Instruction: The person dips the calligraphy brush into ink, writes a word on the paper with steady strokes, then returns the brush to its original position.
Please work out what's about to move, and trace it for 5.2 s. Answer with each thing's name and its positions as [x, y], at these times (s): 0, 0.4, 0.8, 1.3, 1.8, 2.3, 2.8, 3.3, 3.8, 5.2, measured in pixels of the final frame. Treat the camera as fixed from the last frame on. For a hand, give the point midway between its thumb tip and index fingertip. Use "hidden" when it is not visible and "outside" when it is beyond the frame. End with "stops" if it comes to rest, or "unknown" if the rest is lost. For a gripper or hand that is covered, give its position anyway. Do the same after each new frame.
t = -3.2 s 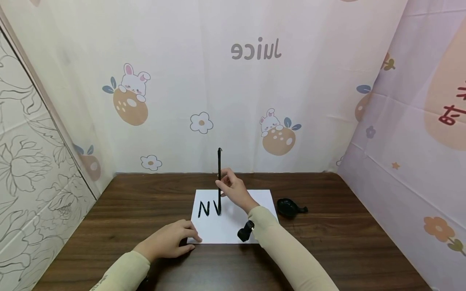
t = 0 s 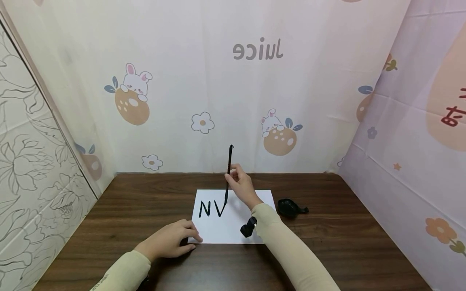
black calligraphy brush: [228, 175] [230, 173] [231, 172] [234, 170] [235, 172] [236, 172] [235, 174] [234, 175] [235, 176] [234, 182]
right hand: [232, 173] [234, 172] [236, 170] [239, 167] [241, 169] [241, 170] [239, 173] [239, 174] [239, 175] [238, 180]

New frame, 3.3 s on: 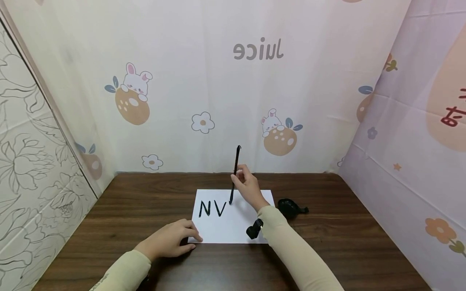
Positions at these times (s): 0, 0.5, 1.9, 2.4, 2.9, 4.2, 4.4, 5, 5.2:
black calligraphy brush: [234, 175] [235, 176] [234, 182] [236, 181] [242, 174] [246, 174] [245, 174] stops
right hand: [239, 174] [239, 175] [238, 180] [239, 179] [248, 171] [251, 173] [250, 173] stops

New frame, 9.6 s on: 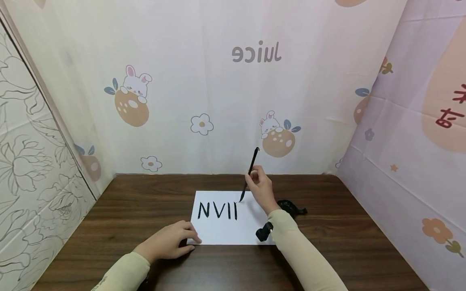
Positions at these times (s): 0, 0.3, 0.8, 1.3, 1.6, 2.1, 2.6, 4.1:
black calligraphy brush: [249, 175] [250, 176] [251, 176] [251, 177] [248, 179] [244, 182] [242, 184] [251, 175]
right hand: [254, 174] [255, 174] [257, 175] [255, 176] [253, 178] [249, 181] [246, 182] [257, 173]

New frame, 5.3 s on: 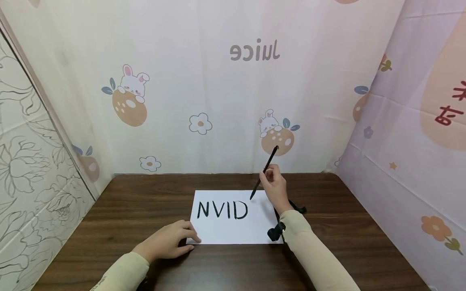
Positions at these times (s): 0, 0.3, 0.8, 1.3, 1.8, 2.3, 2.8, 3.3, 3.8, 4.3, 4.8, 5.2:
black calligraphy brush: [264, 173] [263, 174] [263, 176] [262, 178] [261, 179] [261, 182] [260, 183] [260, 184] [263, 181] [268, 177] [271, 173] [273, 173]
right hand: [269, 172] [269, 174] [268, 176] [267, 177] [267, 178] [266, 180] [266, 181] [265, 181] [268, 178] [274, 174] [278, 173] [279, 173]

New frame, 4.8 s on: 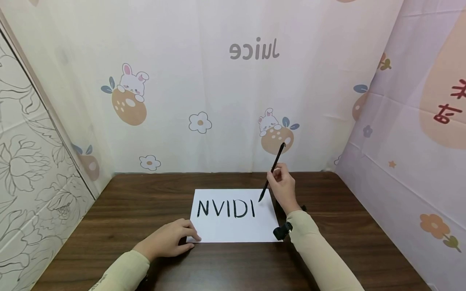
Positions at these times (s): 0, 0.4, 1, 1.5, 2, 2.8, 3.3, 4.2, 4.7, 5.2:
black calligraphy brush: [271, 172] [273, 172] [267, 174] [266, 177] [266, 179] [263, 183] [263, 183] [275, 172] stops
right hand: [277, 172] [278, 172] [273, 174] [272, 177] [271, 178] [269, 181] [268, 181] [282, 171] stops

